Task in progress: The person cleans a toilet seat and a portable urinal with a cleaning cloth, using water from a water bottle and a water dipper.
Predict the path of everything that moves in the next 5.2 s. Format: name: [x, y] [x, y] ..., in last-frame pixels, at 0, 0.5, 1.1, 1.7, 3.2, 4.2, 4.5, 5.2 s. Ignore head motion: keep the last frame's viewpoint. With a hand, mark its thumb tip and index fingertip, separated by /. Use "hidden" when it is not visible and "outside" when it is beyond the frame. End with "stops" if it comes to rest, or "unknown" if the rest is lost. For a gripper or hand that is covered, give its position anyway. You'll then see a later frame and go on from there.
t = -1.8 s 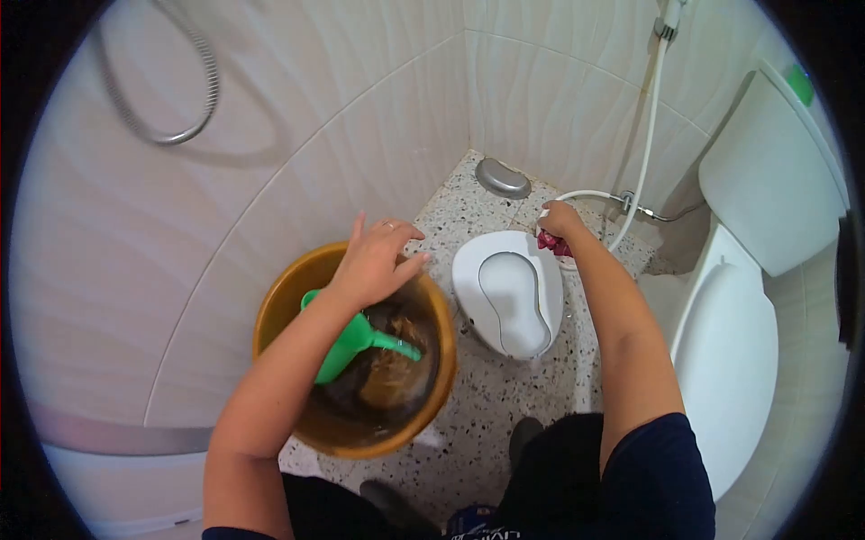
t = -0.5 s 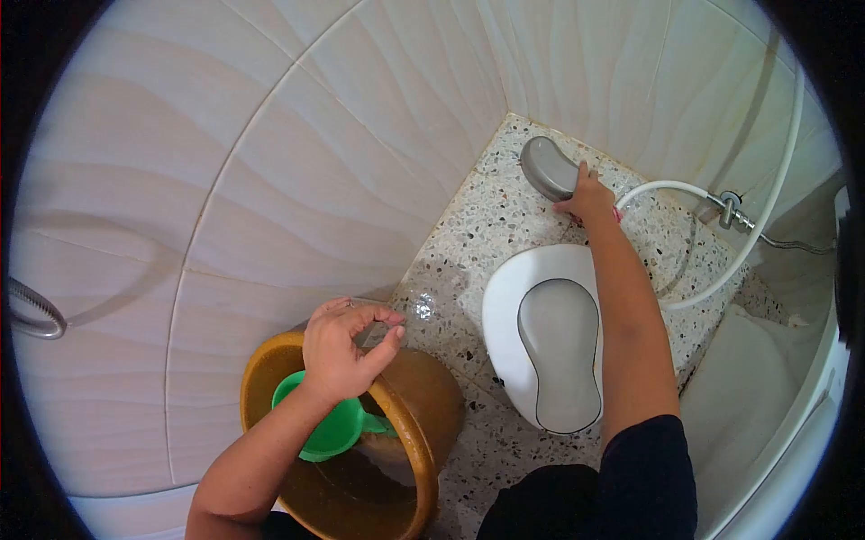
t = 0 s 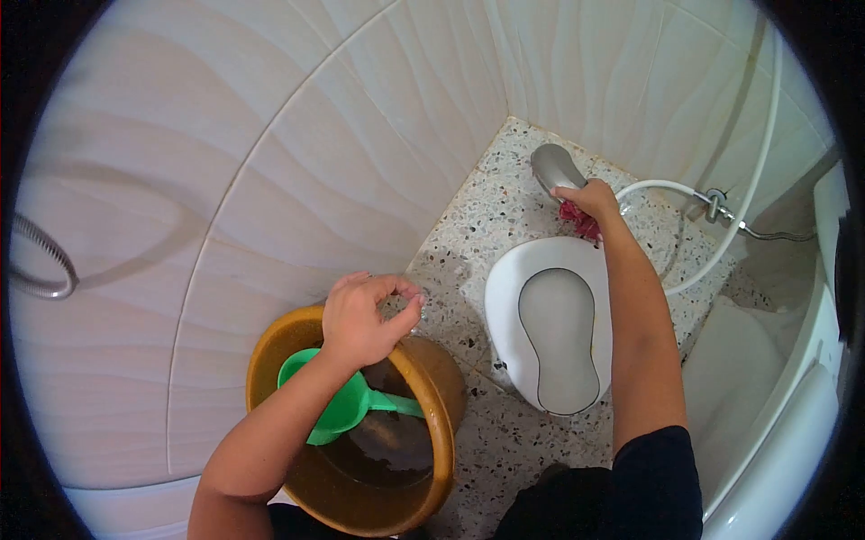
steel kidney dish: [557, 170] [507, 164] [401, 528] [520, 386] [416, 436] [480, 466] [550, 443] [562, 337]
pink cleaning cloth: [580, 221] [616, 292] outside [444, 429] [454, 415] [420, 535] [559, 442] [546, 318]
left hand: [415, 302]/[409, 293] [383, 334]/[322, 268] outside [380, 441]/[417, 404] [326, 495]/[337, 445] [355, 447]/[428, 436] [390, 417]/[414, 410] [394, 368]/[400, 366]
right hand: [559, 197]/[584, 190] [619, 168]/[559, 184] outside [451, 451]/[453, 426] [461, 427]/[451, 402] outside/[447, 538] [506, 460]/[538, 425] [542, 335]/[552, 316]

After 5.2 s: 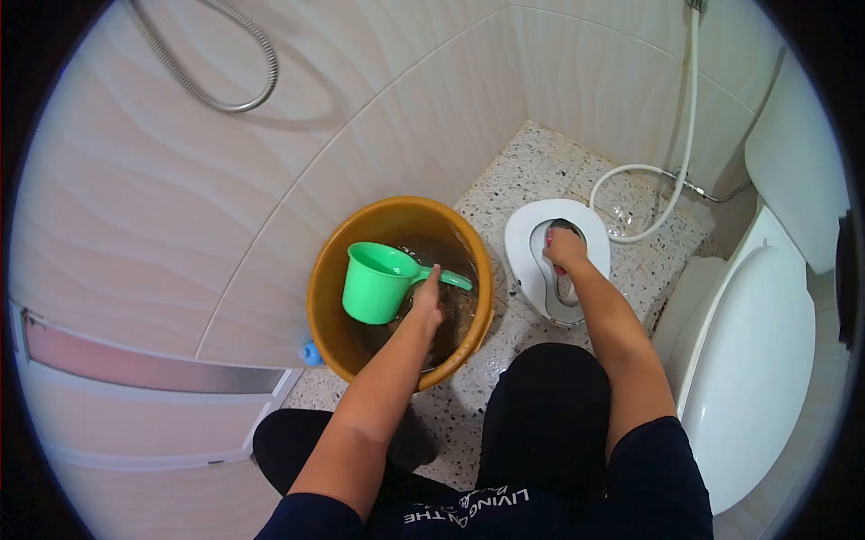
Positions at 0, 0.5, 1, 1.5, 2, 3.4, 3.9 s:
steel kidney dish: [562, 256] [565, 265] [555, 274] [565, 277] [558, 279] [512, 201] [522, 231]
pink cleaning cloth: [550, 240] [540, 264] [549, 274] [559, 244] [542, 267] [582, 212] [566, 225]
green water dipper: [381, 282] [399, 254] [520, 187] [552, 210] [546, 215] [320, 347] [320, 347]
left hand: [437, 266]/[439, 275] [404, 287]/[412, 286] [481, 241]/[493, 244] [539, 248]/[529, 258] [540, 262]/[522, 261] [409, 175]/[439, 194] [465, 226]/[496, 212]
right hand: [548, 252]/[555, 242] [537, 263]/[545, 261] [537, 255]/[546, 255] [560, 212]/[549, 215] [529, 234]/[532, 228] [560, 243]/[568, 220] [532, 196]/[547, 215]

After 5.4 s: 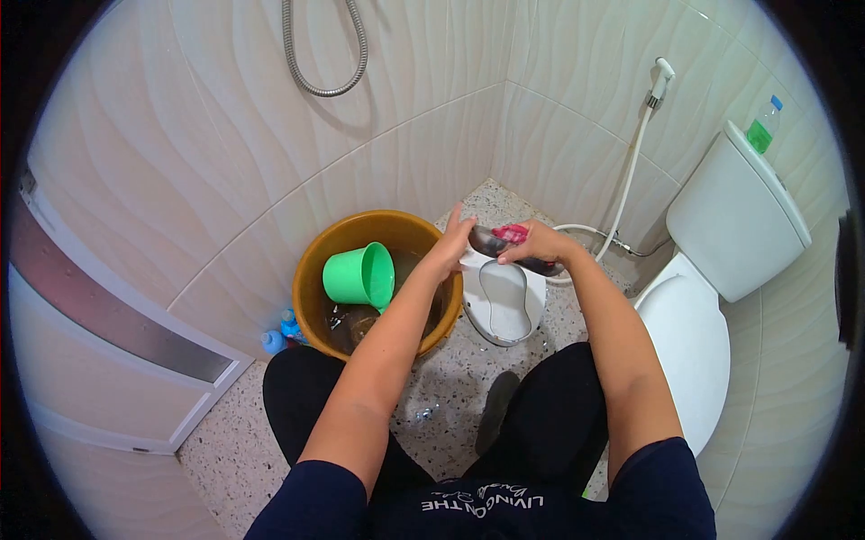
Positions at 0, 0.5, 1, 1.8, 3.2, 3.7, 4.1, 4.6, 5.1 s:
steel kidney dish: [503, 250] [504, 245] [490, 235] [507, 228] [508, 230] [479, 232] [496, 229] [519, 225] [567, 297]
pink cleaning cloth: [511, 235] [541, 208] [499, 206] [553, 219] [508, 203] [481, 242] [538, 259] [547, 246] [562, 324]
left hand: [469, 216]/[469, 226] [487, 205]/[475, 233] [459, 202]/[472, 224] [459, 199]/[478, 209] [470, 205]/[485, 226] [461, 226]/[484, 222] [468, 234]/[481, 230] [487, 264]/[490, 246] [480, 296]/[488, 281]
right hand: [503, 264]/[499, 246] [522, 199]/[521, 200] [496, 197]/[502, 197] [556, 186]/[543, 195] [504, 198]/[509, 195] [474, 242]/[476, 233] [520, 223]/[524, 226] [540, 222]/[547, 223] [574, 314]/[580, 316]

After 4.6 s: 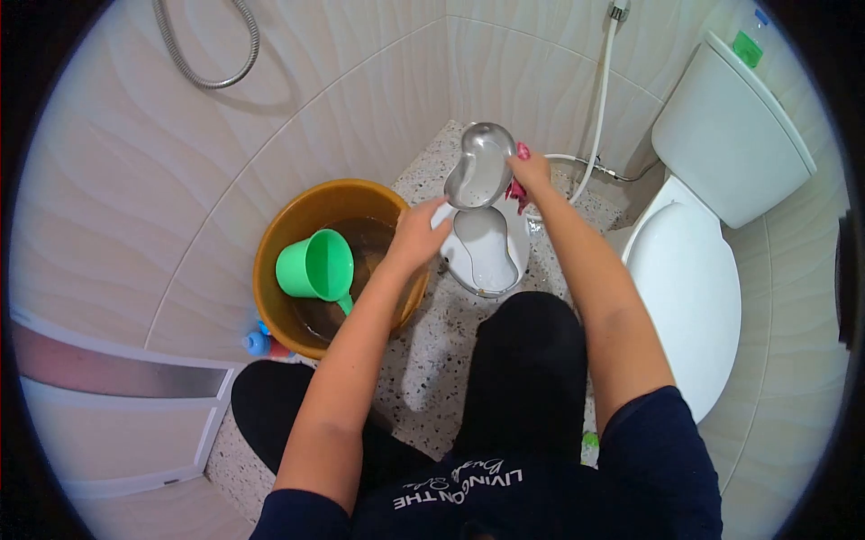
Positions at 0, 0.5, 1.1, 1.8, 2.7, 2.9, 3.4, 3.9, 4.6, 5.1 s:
steel kidney dish: [482, 166] [553, 236] [478, 197] [462, 181] [461, 177] [458, 176] [461, 175] [459, 167] [443, 170] [453, 175]
pink cleaning cloth: [518, 185] [550, 267] [512, 223] [516, 245] [519, 252] stops
white bidet sprayer: [620, 4] hidden hidden hidden outside outside outside [488, 97] [465, 160] [490, 137]
left hand: [447, 219]/[447, 198] [447, 255]/[454, 237] [454, 218]/[449, 189] [434, 206]/[434, 175] [429, 212]/[430, 174] [430, 212]/[430, 175] [434, 206]/[434, 173] [437, 186]/[435, 166] [435, 182]/[426, 169] [444, 199]/[436, 171]
right hand: [506, 159]/[514, 158] [563, 254]/[570, 254] [507, 188]/[496, 190] [514, 240]/[516, 232] outside outside [525, 5]/[544, 15] [484, 135]/[504, 138] [466, 195]/[482, 189] [484, 172]/[501, 172]

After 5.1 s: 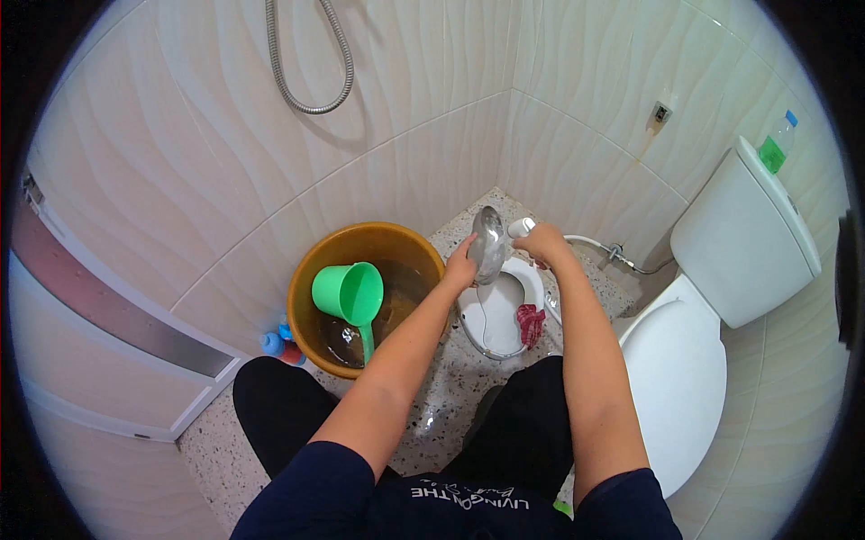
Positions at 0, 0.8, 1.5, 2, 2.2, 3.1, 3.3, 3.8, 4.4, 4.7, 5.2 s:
steel kidney dish: [488, 244] [504, 264] [493, 270] [493, 261] [485, 249] [490, 220] [500, 219] [492, 239] [489, 255] [497, 251] [508, 244]
white bidet sprayer: [524, 229] [522, 222] [520, 235] [529, 227] [523, 230] [539, 231] [544, 226] [529, 236] [506, 236] [513, 232] [550, 214]
left hand: [475, 263]/[474, 237] [485, 258]/[496, 253] [481, 254]/[488, 247] [467, 245]/[481, 230] [472, 248]/[481, 247] [460, 224]/[467, 201] [465, 216]/[478, 197] [465, 230]/[474, 227] [480, 234]/[479, 243] [480, 230]/[481, 241] [485, 209]/[485, 218]
right hand: [514, 249]/[529, 251] [510, 238]/[525, 245] [512, 252]/[525, 256] [523, 242]/[532, 246] [513, 245]/[527, 252] [526, 237]/[533, 246] [529, 231]/[536, 241] [516, 243]/[518, 226] [501, 251]/[496, 222] [505, 251]/[500, 225] [535, 222]/[538, 209]

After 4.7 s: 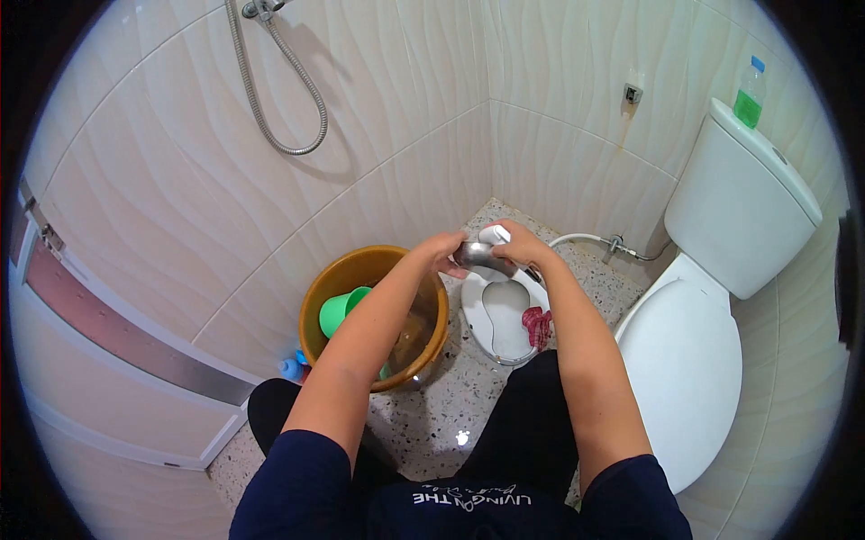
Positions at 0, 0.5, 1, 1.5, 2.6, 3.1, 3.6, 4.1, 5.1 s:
steel kidney dish: [484, 258] [492, 249] [592, 202] [705, 345] [700, 359] stops
white bidet sprayer: [497, 238] [532, 215] [530, 231] [528, 250] [515, 240] [518, 241] [499, 266] [559, 264] [547, 298]
left hand: [467, 241]/[471, 251] [466, 220]/[469, 228] [519, 157]/[540, 170] [713, 275]/[705, 292] [718, 312]/[694, 290] [498, 258]/[500, 258] [514, 321]/[507, 312] [509, 365]/[506, 349] [469, 380]/[467, 375]
right hand: [492, 257]/[485, 233] [517, 225]/[520, 212] [511, 255]/[513, 249] [536, 254]/[545, 246] [507, 253]/[514, 240] [509, 252]/[516, 255] [483, 271]/[503, 279] [552, 271]/[561, 274] [540, 304]/[552, 296]

